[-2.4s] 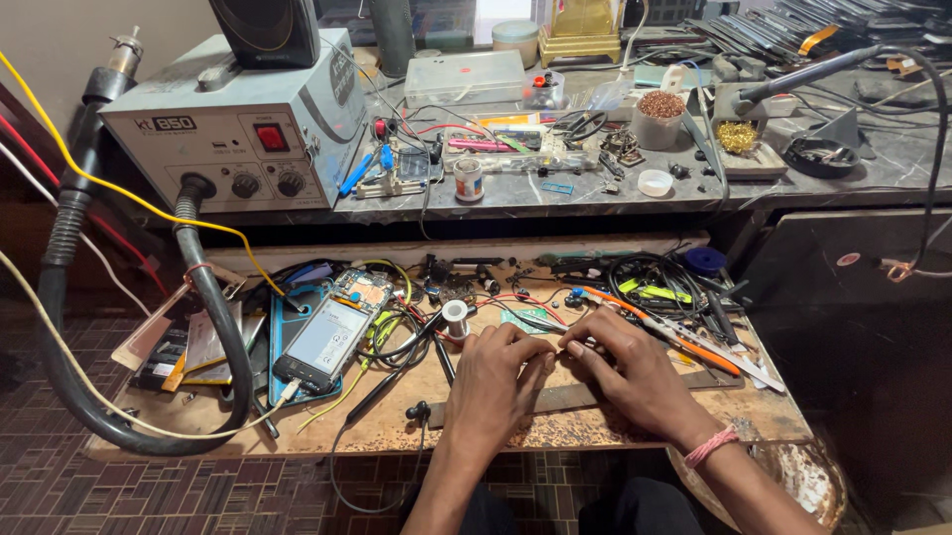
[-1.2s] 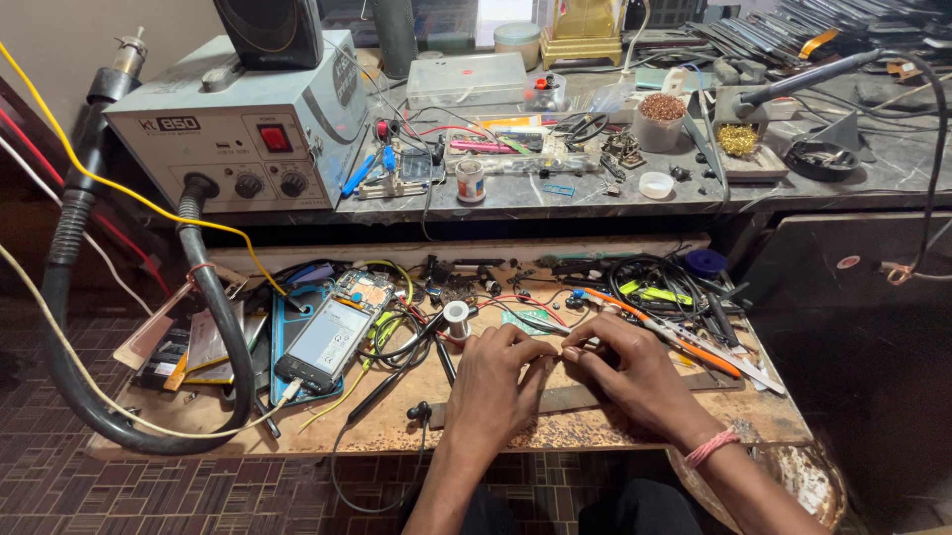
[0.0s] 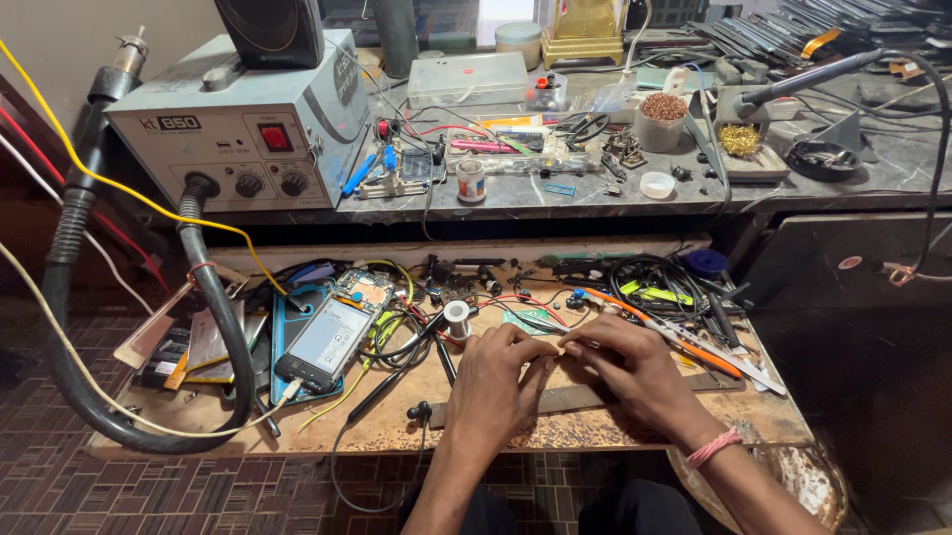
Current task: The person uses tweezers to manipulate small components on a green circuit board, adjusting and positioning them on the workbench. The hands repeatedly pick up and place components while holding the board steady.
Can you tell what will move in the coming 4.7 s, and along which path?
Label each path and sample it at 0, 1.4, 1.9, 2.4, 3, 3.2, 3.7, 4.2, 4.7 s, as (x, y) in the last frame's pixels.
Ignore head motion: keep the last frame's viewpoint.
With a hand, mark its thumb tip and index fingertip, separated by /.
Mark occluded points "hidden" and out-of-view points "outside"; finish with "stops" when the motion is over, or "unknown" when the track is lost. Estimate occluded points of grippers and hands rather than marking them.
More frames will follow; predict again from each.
right hand: (576, 354)/(569, 342) (579, 347)/(570, 336) (589, 341)/(576, 332) (583, 348)/(573, 337) (587, 336)/(576, 340) (583, 344)/(575, 339) (582, 354)/(573, 342) (579, 340)/(574, 348) (586, 343)/(577, 336)

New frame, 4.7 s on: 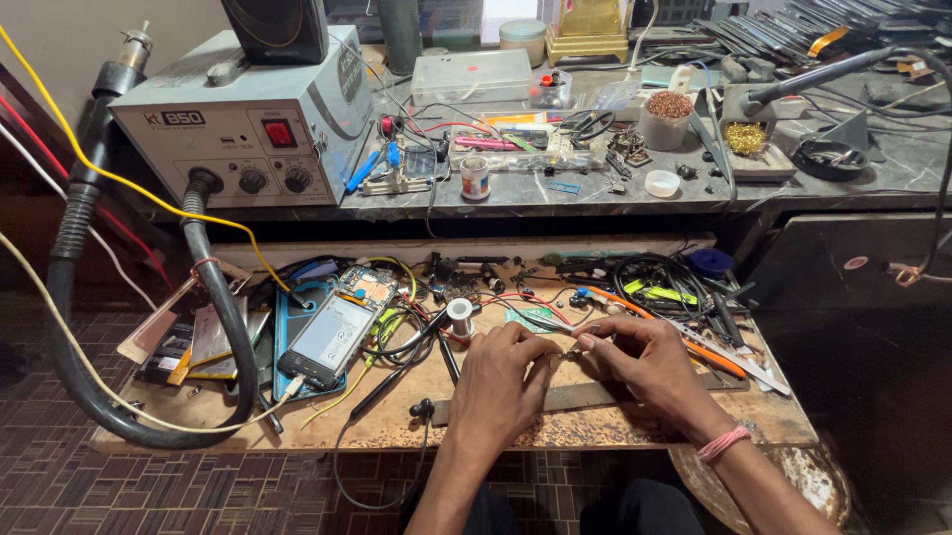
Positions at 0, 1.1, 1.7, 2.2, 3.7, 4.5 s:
metal tweezers: (561, 327) (561, 327) (561, 327) (561, 327) (561, 327) (593, 338)
right hand: (587, 342)/(579, 336) (581, 369)/(574, 347) (590, 359)/(586, 346) (580, 367)/(570, 348) (572, 369)/(573, 352) (626, 322)/(623, 298)

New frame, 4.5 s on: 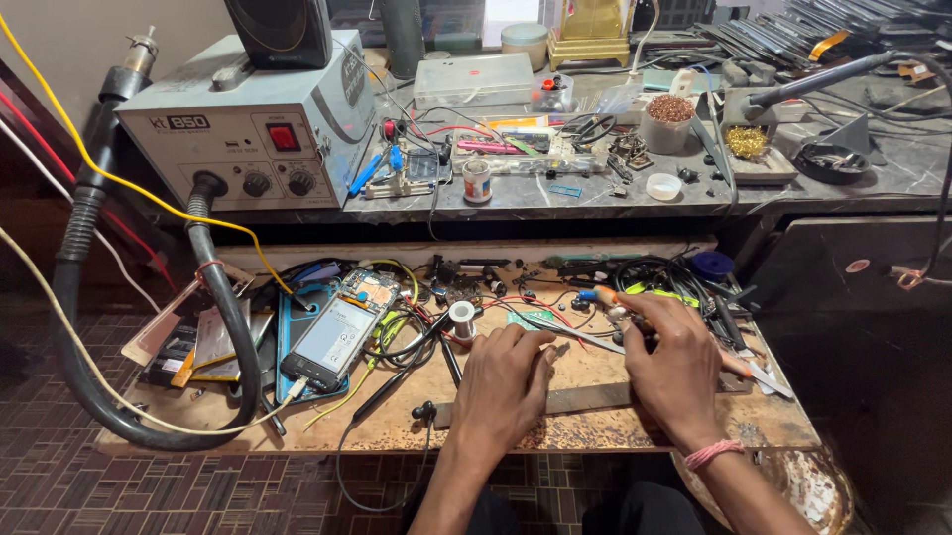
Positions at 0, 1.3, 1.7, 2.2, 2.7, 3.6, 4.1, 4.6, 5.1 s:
small narrow circuit board: (556, 352) (549, 360) (549, 360) (558, 364) (559, 365) (554, 360) (528, 334) (551, 359) (556, 363)
metal tweezers: (592, 339) (581, 316) (622, 307) (605, 321) (626, 310) (640, 321) (642, 323) (632, 338) (622, 325)
left hand: (550, 356)/(546, 345) (532, 349)/(531, 340) (528, 349)/(528, 340) (555, 371)/(546, 368) (530, 356)/(533, 350) (550, 366)/(542, 365) (529, 344)/(526, 340) (548, 359)/(538, 358) (543, 367)/(544, 357)
right hand: (626, 322)/(623, 299) (605, 322)/(612, 317) (651, 298)/(659, 296) (593, 333)/(597, 317) (628, 311)/(628, 306) (650, 297)/(634, 319) (604, 320)/(622, 314) (597, 338)/(589, 306) (593, 331)/(586, 327)

